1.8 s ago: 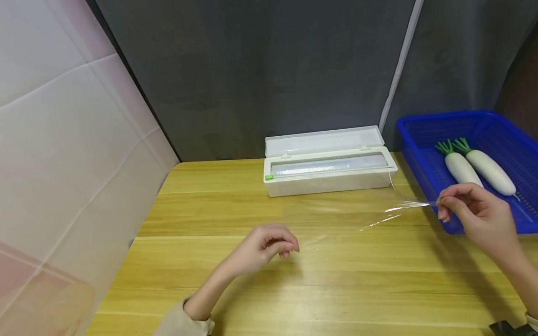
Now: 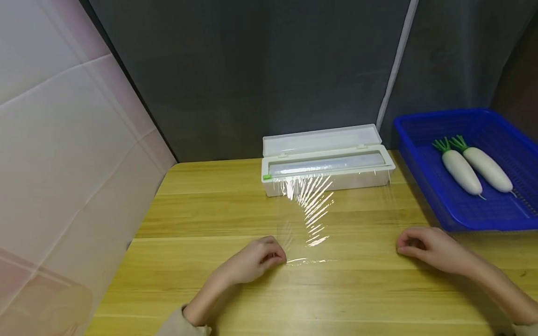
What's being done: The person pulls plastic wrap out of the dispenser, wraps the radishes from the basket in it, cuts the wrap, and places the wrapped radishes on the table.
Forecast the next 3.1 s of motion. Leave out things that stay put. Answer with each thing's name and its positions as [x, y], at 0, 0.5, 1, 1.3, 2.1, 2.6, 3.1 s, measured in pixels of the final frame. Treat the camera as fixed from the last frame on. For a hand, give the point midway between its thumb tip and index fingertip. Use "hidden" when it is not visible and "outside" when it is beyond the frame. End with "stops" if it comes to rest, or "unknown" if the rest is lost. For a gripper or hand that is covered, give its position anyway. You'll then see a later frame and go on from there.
left hand: [272, 260] [271, 262] [274, 251] stops
right hand: [385, 248] [380, 242] [381, 245] [381, 245] [379, 245] [378, 227] [391, 196]

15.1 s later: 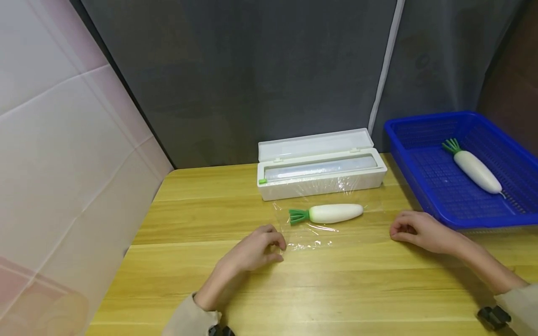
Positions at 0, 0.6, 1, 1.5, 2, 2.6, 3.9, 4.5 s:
clear plastic wrap sheet: [331, 227] [332, 228] [332, 228] [331, 218] [328, 211] [327, 209] stops
left hand: [272, 253] [268, 250] [265, 250] [264, 242] [263, 231] [261, 217] [260, 203] [264, 211]
right hand: [379, 235] [380, 242] [380, 243] [379, 225] [375, 211] [373, 197] [366, 193] [363, 202]

